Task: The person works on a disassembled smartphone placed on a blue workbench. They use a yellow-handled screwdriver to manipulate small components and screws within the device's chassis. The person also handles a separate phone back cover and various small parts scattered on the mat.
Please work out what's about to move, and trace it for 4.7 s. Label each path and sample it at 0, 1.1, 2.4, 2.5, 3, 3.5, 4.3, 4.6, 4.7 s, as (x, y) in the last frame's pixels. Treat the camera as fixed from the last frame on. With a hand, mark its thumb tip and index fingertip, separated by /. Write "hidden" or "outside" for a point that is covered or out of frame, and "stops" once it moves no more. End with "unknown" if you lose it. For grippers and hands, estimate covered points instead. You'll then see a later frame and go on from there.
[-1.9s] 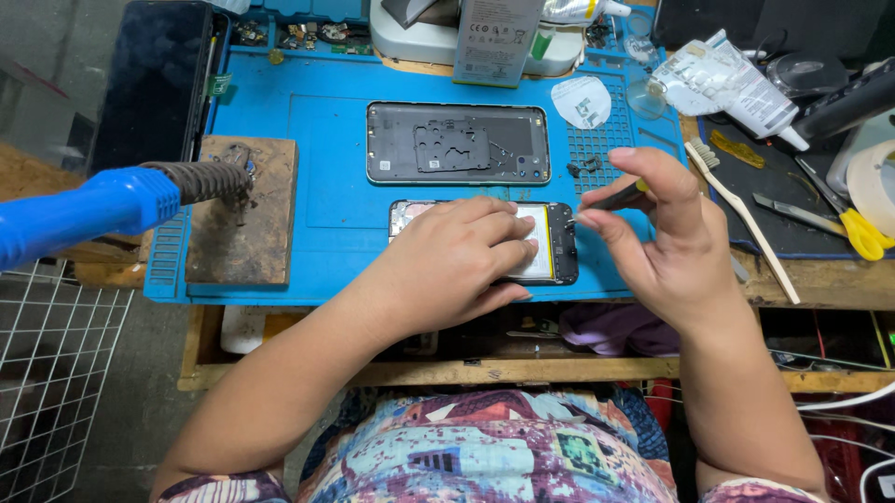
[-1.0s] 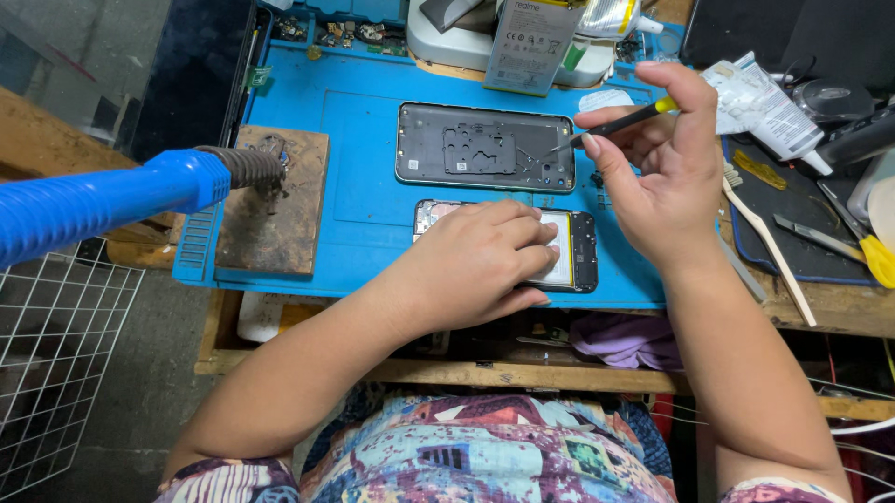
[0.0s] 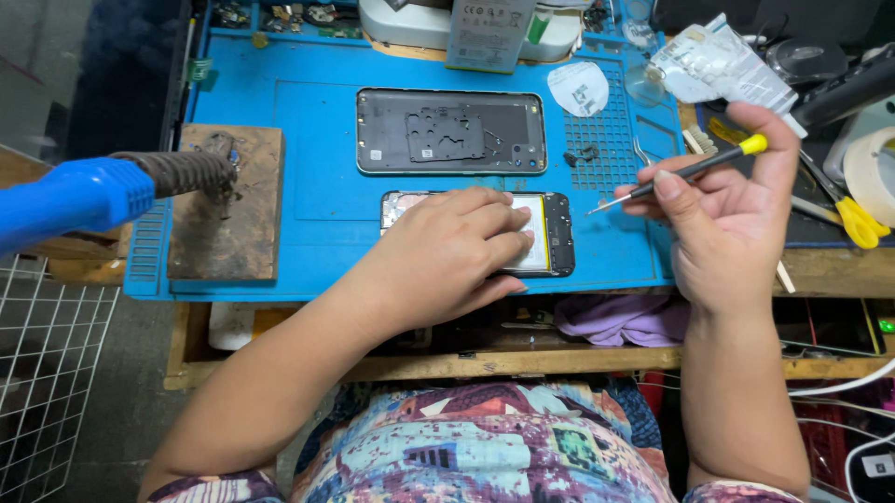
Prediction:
black precision screwdriver with yellow cap: (680, 175) (647, 185) (654, 192) (657, 193) (649, 200) (616, 207) (627, 202) stops
right hand: (664, 173)/(730, 118) (636, 180)/(681, 130) (639, 200)/(701, 142) (638, 202)/(702, 145) (626, 219)/(682, 152) (600, 234)/(627, 163) (605, 209)/(640, 147) (604, 219)/(630, 153) (604, 211)/(630, 147)

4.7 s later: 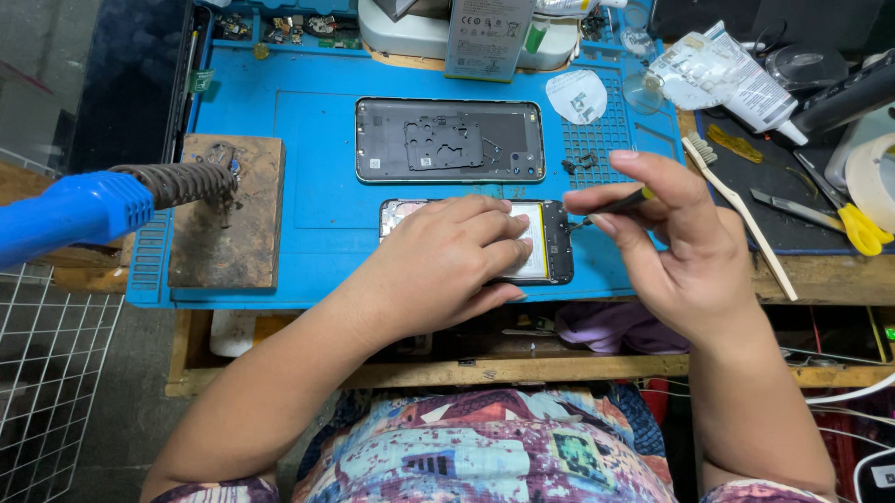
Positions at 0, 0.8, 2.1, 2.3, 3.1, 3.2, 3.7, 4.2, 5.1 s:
black precision screwdriver with yellow cap: (615, 207) (617, 205) (596, 95) (568, 96) (561, 116) (560, 115) (671, 104) (677, 221) (660, 225)
right hand: (599, 216)/(623, 153) (587, 225)/(635, 150) (570, 125)/(640, 34) (542, 118)/(595, 33) (536, 137)/(585, 66) (536, 136)/(585, 66) (635, 127)/(728, 52) (657, 224)/(739, 178) (637, 231)/(716, 181)

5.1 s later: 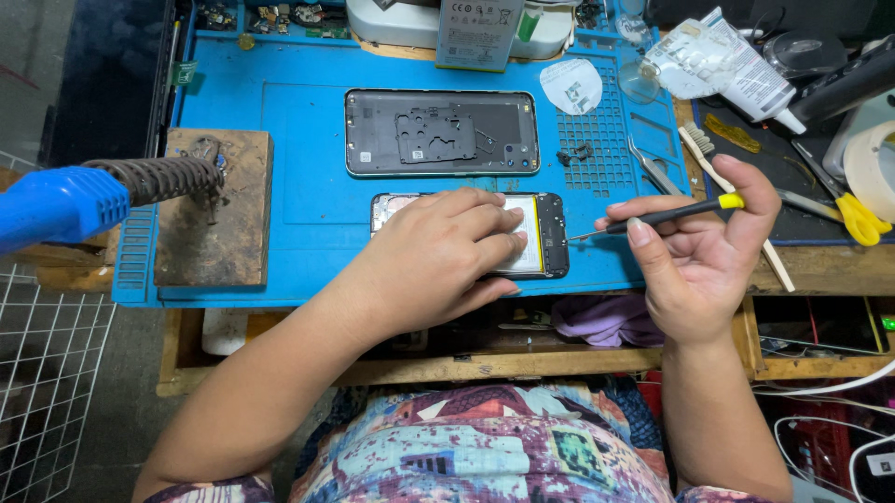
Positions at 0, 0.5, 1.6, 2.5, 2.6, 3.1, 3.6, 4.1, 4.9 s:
black precision screwdriver with yellow cap: (657, 218) (643, 228) (615, 224) (605, 232) (609, 228) (610, 233) (613, 235) (608, 236) (573, 87)
right hand: (634, 224)/(714, 173) (616, 240)/(684, 185) (602, 236)/(629, 178) (602, 245)/(614, 187) (592, 233)/(615, 177) (598, 237)/(626, 184) (605, 242)/(629, 189) (592, 261)/(630, 199) (541, 109)/(598, 13)

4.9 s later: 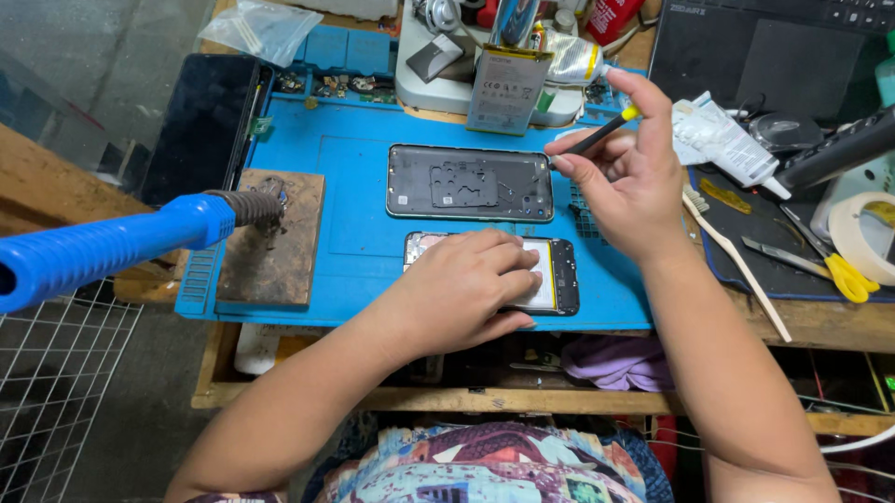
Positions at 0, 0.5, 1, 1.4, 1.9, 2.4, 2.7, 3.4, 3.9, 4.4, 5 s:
black precision screwdriver with yellow cap: (587, 144) (581, 149) (574, 160) (573, 161) (697, 155) (629, 235) (626, 234) (627, 237) (630, 238) (633, 246) (593, 250)
left hand: (525, 328)/(527, 284) (525, 326)/(528, 283) (523, 326)/(528, 281) (527, 328)/(531, 281) (523, 325)/(526, 280) (524, 324)/(539, 266) (526, 325)/(536, 270) (527, 324)/(543, 273) stops
right hand: (559, 160)/(608, 86) (551, 163)/(599, 105) (548, 174)/(589, 108) (547, 174)/(586, 107) (656, 168)/(742, 102) (611, 231)/(659, 185) (609, 233)/(657, 187) (608, 235)/(659, 189) (610, 242)/(666, 194) (605, 252)/(672, 205) (575, 272)/(601, 208)

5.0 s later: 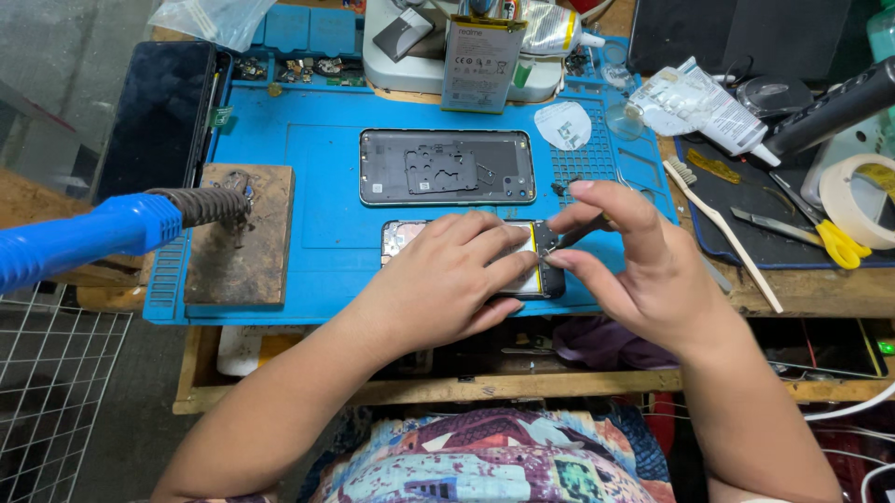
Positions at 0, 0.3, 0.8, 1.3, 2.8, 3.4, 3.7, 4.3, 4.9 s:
black precision screwdriver with yellow cap: (576, 233) (572, 234) (570, 238) (571, 237) (575, 223) (576, 228) (576, 231) (575, 230) (610, 134)
right hand: (560, 257)/(582, 190) (568, 250)/(573, 196) (566, 261)/(565, 206) (580, 250)/(577, 197) (558, 233)/(573, 184) (562, 239)/(579, 189) (552, 241)/(584, 196) (579, 242)/(583, 197) (577, 162)/(640, 83)

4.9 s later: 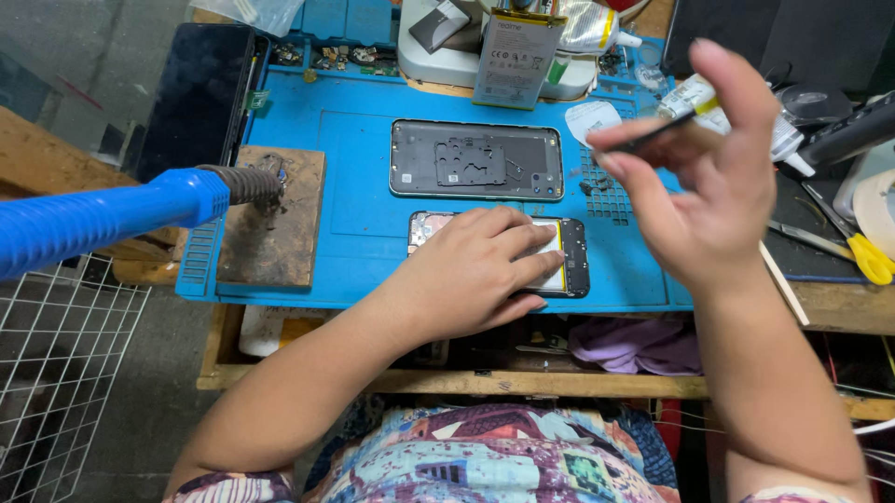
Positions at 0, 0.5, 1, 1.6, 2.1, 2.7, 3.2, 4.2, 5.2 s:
black precision screwdriver with yellow cap: (649, 136) (578, 114) (570, 133) (683, 94) (647, 230) (635, 240) (635, 241) (645, 279) (614, 287)
right hand: (611, 162)/(686, 84) (560, 131)/(611, 64) (552, 151)/(593, 76) (652, 118)/(733, 39) (640, 232)/(684, 180) (624, 245)/(661, 185) (625, 246)/(659, 185) (616, 293)/(682, 249) (591, 300)/(640, 259)

